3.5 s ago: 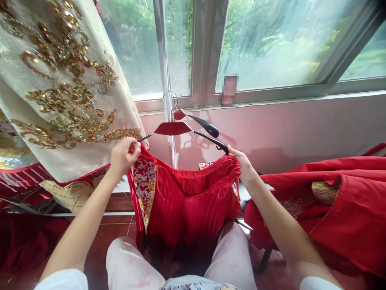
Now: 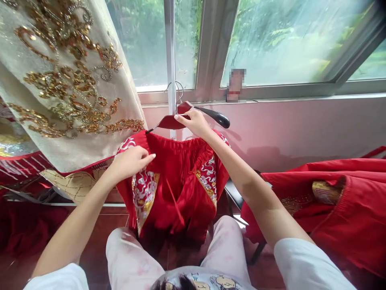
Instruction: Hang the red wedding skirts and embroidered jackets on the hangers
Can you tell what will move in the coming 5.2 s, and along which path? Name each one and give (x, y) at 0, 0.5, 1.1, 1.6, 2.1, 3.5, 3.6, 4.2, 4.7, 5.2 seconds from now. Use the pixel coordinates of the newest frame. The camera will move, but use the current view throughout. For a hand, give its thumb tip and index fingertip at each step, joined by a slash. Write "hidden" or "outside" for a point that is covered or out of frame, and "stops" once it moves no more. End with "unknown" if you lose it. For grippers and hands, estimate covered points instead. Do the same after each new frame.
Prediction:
left hand: (155, 151)/(144, 161) (152, 133)/(147, 140) (149, 135)/(142, 142) (148, 140)/(138, 128) (167, 164)/(161, 155) (165, 155)/(160, 159) (158, 149)/(153, 151) unknown
right hand: (174, 116)/(189, 124) (205, 136)/(211, 127) (227, 128)/(219, 132) (213, 152)/(212, 144) (188, 165)/(195, 155) (172, 165)/(169, 166) (173, 163)/(170, 161) (168, 111)/(171, 110) (169, 114)/(173, 108) (180, 191)/(178, 190)

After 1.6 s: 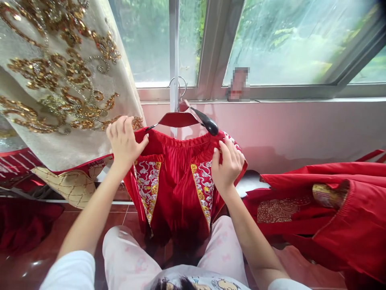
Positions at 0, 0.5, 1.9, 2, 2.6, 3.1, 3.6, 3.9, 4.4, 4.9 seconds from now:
left hand: (148, 138)/(137, 125) (166, 163)/(160, 154) (165, 154)/(160, 159) (158, 148)/(152, 150) unknown
right hand: (215, 153)/(214, 144) (188, 164)/(196, 155) (172, 165)/(169, 166) (173, 163)/(170, 161) (169, 108)/(173, 107) (170, 111)/(174, 105) (179, 191)/(176, 189) (174, 185)/(174, 186) (174, 190)/(172, 191) (176, 195)/(178, 197)

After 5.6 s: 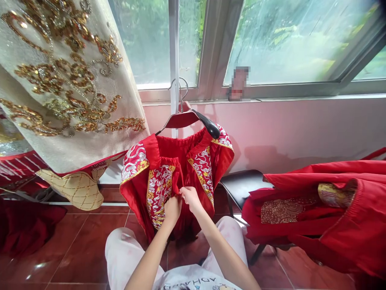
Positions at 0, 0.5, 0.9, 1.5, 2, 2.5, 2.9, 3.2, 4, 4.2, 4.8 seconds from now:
left hand: (180, 198)/(179, 198) (179, 196)/(177, 190) (179, 198)/(182, 198) (180, 202)/(181, 206) (174, 194)/(173, 199) (176, 199)/(174, 203) (187, 198)/(182, 196) (188, 196)/(183, 197) unknown
right hand: (181, 191)/(182, 193) (183, 197)/(183, 199) (183, 200)/(183, 202) (184, 188)/(187, 195) (183, 184)/(184, 190) (204, 175)/(202, 180) (171, 218)/(171, 223) (186, 209)/(188, 212) (189, 207)/(191, 213) (188, 209)/(188, 215) (186, 207)/(190, 212)

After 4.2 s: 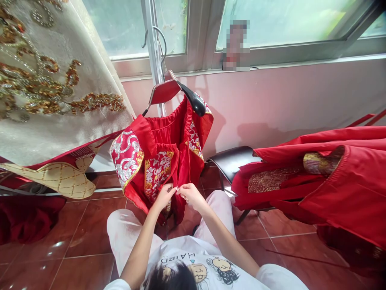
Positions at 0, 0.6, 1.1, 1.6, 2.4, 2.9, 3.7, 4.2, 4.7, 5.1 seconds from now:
red embroidered pleated skirt: (163, 160) (163, 160) (164, 160) (163, 161) (157, 163) (162, 165) (167, 167) (169, 164) (166, 162) (165, 164)
left hand: (180, 187)/(179, 190) (180, 187)/(177, 193) (179, 188)/(180, 191) (177, 183)/(178, 189) (149, 171)/(147, 173) (114, 124)/(113, 117) (113, 120)/(110, 127) (109, 123)/(108, 123) (140, 147)/(134, 143) (161, 149)/(162, 151)
right hand: (178, 190)/(179, 195) (177, 187)/(180, 192) (178, 176)/(182, 179) (175, 149)/(180, 152) (214, 108)/(212, 105) (210, 122)/(207, 114) (212, 119)/(207, 119) (210, 123)/(205, 116) (217, 126)/(215, 127) (163, 147)/(165, 148)

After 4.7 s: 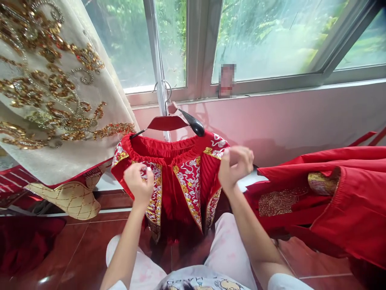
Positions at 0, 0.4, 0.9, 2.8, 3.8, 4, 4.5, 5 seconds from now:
left hand: (149, 167)/(143, 163) (167, 169)/(168, 170) (171, 191)/(169, 195) (97, 208)/(94, 209) (147, 176)/(141, 183) (145, 169)/(141, 178) (167, 162)/(166, 168) (157, 158)/(156, 162)
right hand: (217, 149)/(215, 149) (169, 166)/(171, 168) (173, 179)/(174, 185) (169, 192)/(169, 196) (191, 168)/(190, 172) (193, 163)/(190, 164) (182, 165)/(184, 166) (180, 157)/(184, 163)

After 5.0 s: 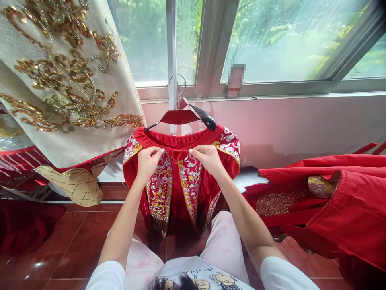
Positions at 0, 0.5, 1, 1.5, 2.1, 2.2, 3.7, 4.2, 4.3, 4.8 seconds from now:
left hand: (165, 150)/(163, 154) (154, 147)/(156, 149) (179, 146)/(175, 150) (178, 150)/(178, 152) (172, 145)/(167, 145) (171, 144)/(166, 143) (167, 151)/(165, 150) (154, 148)/(157, 142) (151, 143)/(152, 143) (151, 139)/(146, 128)
right hand: (188, 150)/(191, 157) (187, 162)/(183, 165) (180, 143)/(173, 145) (181, 146)/(178, 151) (188, 147)/(189, 148) (188, 146)/(188, 147) (195, 144)/(200, 142) (197, 144)/(191, 139) (195, 143)/(192, 143) (199, 114)/(203, 114)

